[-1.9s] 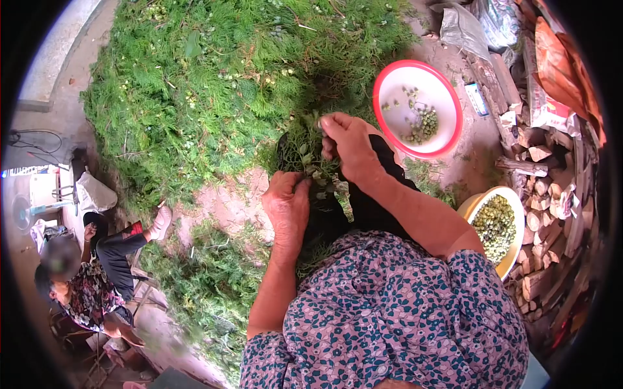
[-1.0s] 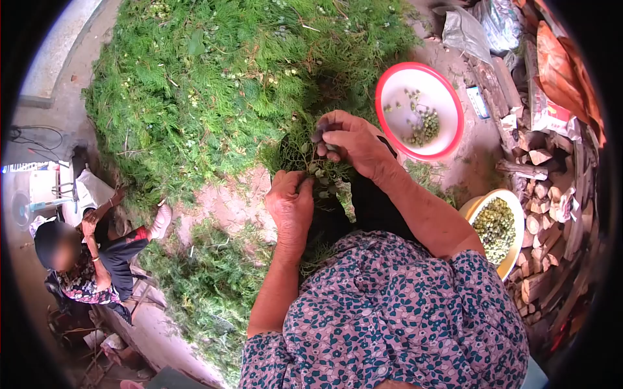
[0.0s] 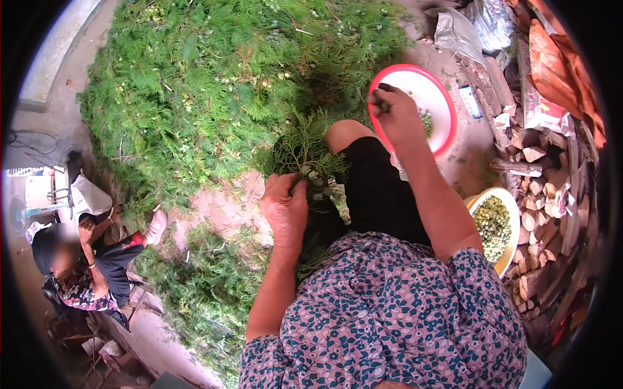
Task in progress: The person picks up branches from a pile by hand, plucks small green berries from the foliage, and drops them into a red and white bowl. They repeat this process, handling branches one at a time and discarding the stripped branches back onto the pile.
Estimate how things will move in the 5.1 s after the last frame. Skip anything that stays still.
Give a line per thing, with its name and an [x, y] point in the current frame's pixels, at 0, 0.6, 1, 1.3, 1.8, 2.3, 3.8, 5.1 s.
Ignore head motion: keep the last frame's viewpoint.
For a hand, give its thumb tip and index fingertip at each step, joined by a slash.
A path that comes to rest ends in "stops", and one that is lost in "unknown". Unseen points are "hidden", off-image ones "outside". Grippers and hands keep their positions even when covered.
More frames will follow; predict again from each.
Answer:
green cypress branch: [307, 154] [306, 156] [291, 157] [290, 160] [289, 160] [290, 159] [293, 163] [296, 164]
left hand: [300, 182]/[298, 177] [299, 181]/[294, 176] [294, 181]/[291, 179] [297, 183]/[297, 180] [295, 181]/[295, 178] [291, 180]/[289, 175] [273, 173]/[270, 169] [298, 197]/[292, 189]
right hand: [382, 85]/[375, 87] [403, 101]/[397, 98] [307, 185]/[304, 166] [307, 180]/[302, 166] [304, 166]/[301, 170] [311, 169]/[308, 163] [436, 113]/[437, 109] [316, 169]/[310, 175]

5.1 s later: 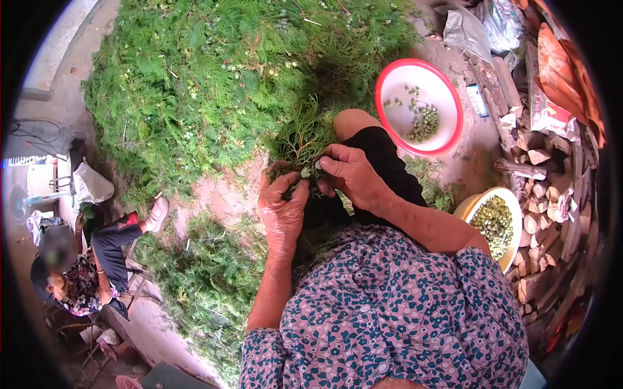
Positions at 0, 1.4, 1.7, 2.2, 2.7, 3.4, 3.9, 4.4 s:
green cypress branch: [302, 151] [231, 167] [201, 177] [188, 172] [233, 159] [223, 198] [228, 223] [180, 354]
left hand: [303, 184]/[298, 177] [199, 183]/[218, 164] [150, 189]/[180, 162] [152, 195]/[176, 164] [187, 204]/[188, 193] [232, 190]/[227, 180] [232, 213]/[226, 205] [195, 363]/[202, 365]
right hand: [323, 156]/[317, 163] [444, 96]/[440, 96] [442, 99]/[440, 98] [269, 217]/[256, 196] [273, 165]/[273, 165] [267, 186]/[259, 178] [273, 172]/[265, 169] [267, 175]/[258, 172]

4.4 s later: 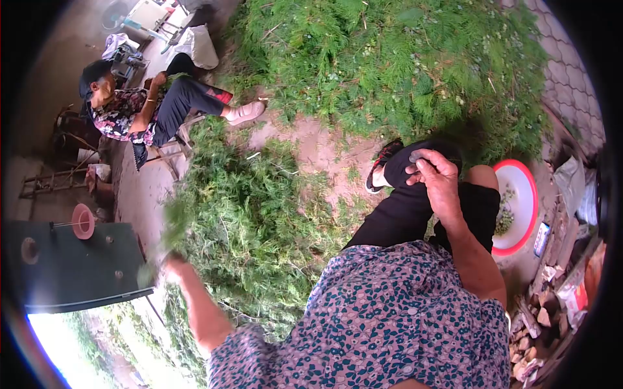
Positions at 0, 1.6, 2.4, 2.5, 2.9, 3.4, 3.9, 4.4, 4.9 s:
green cypress branch: hidden hidden hidden hidden outside outside outside [433, 11] [423, 6]
left hand: [179, 251]/[183, 258] [381, 188]/[395, 165] [414, 38]/[418, 39] [420, 42]/[424, 43] [424, 47]/[426, 46] [429, 47]/[430, 48] [417, 40]/[420, 40] [415, 31]/[410, 31] [418, 20]/[411, 24]
right hand: [421, 161]/[415, 153] [454, 185]/[448, 184] [498, 142]/[493, 141] [493, 124]/[488, 125] [462, 43]/[458, 40] outside [448, 17]/[447, 17] [469, 57]/[470, 53] [455, 70]/[455, 68]

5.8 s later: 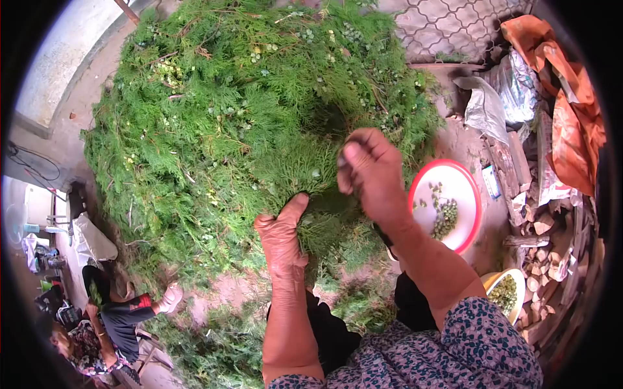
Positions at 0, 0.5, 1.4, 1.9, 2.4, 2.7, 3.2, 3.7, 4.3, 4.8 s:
green cypress branch: [304, 183] [308, 180] [324, 192] [322, 191] [325, 191] [325, 191] [330, 190] [334, 185] [318, 192] [314, 194]
left hand: [305, 198]/[295, 190] [312, 197]/[300, 185] [309, 201]/[308, 199] [319, 198]/[311, 195] [317, 200]/[308, 194] [316, 203]/[311, 197] [331, 200]/[321, 189] [328, 197]/[317, 183] [305, 211]/[308, 185] [311, 211]/[313, 188]
right hand: [341, 158]/[340, 152] [331, 175]/[328, 159] [346, 175]/[334, 164] [339, 184]/[330, 173] [353, 160]/[350, 146] [350, 159]/[338, 149] [347, 191]/[335, 171] [360, 159]/[349, 151] [338, 195]/[327, 180] [340, 181]/[334, 182]

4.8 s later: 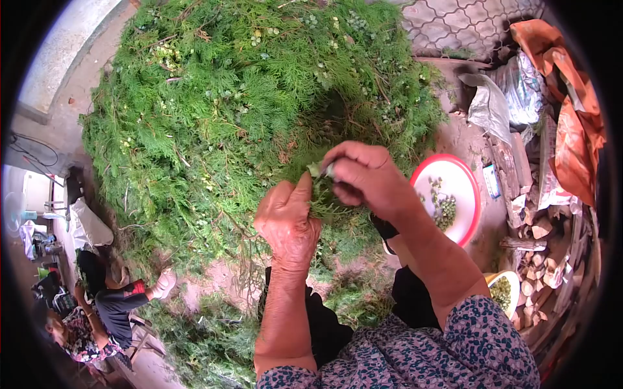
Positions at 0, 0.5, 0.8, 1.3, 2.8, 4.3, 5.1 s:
green cypress branch: [307, 180] [312, 178] [313, 177] [312, 174] [321, 174] [317, 176] [316, 174]
handful of small green berries: [331, 171] [337, 171] [341, 170] [373, 139] hidden [379, 160] [349, 174]
left hand: [305, 199]/[307, 174] [312, 198]/[311, 174] [311, 197]/[314, 173] [315, 205]/[323, 181] [338, 213]/[346, 196] [285, 173]/[285, 168] [314, 180]/[302, 165]
right hand: [335, 168]/[329, 169] [333, 178]/[325, 162] [330, 183]/[326, 167] [379, 128]/[370, 119] [348, 161]/[332, 152] [375, 144]/[364, 140] [351, 161]/[342, 160]

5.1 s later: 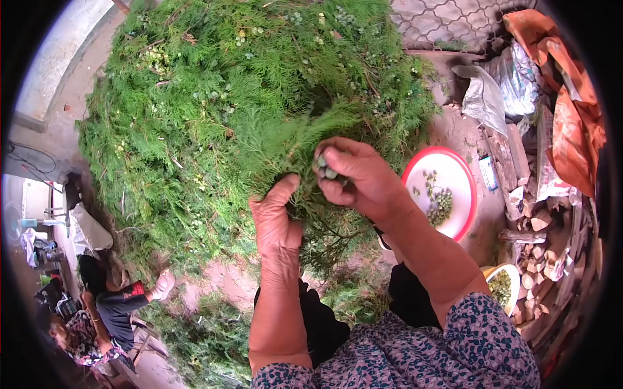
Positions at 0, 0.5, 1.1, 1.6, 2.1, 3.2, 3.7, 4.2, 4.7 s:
green cypress branch: [297, 170] [275, 174] [289, 164] [304, 170] [312, 184] [304, 193] [317, 205] [321, 207] [301, 225]
handful of small green berries: [328, 169] hidden hidden hidden hidden [349, 161] [362, 175] [361, 187] hidden
left hand: [294, 177]/[284, 162] [228, 173]/[244, 153] [260, 173]/[257, 147] [303, 181]/[265, 145] [309, 175]/[305, 164] [270, 169]/[267, 169] [313, 178]/[299, 163] [316, 173]/[312, 168] [236, 178]/[248, 174]
right hand: [329, 156]/[321, 155] [305, 210]/[304, 191] [310, 174]/[309, 157] [315, 168]/[314, 153] [322, 159]/[323, 154] [358, 125]/[332, 138] [355, 153]/[342, 154] [354, 161]/[345, 168] [438, 164]/[434, 158]

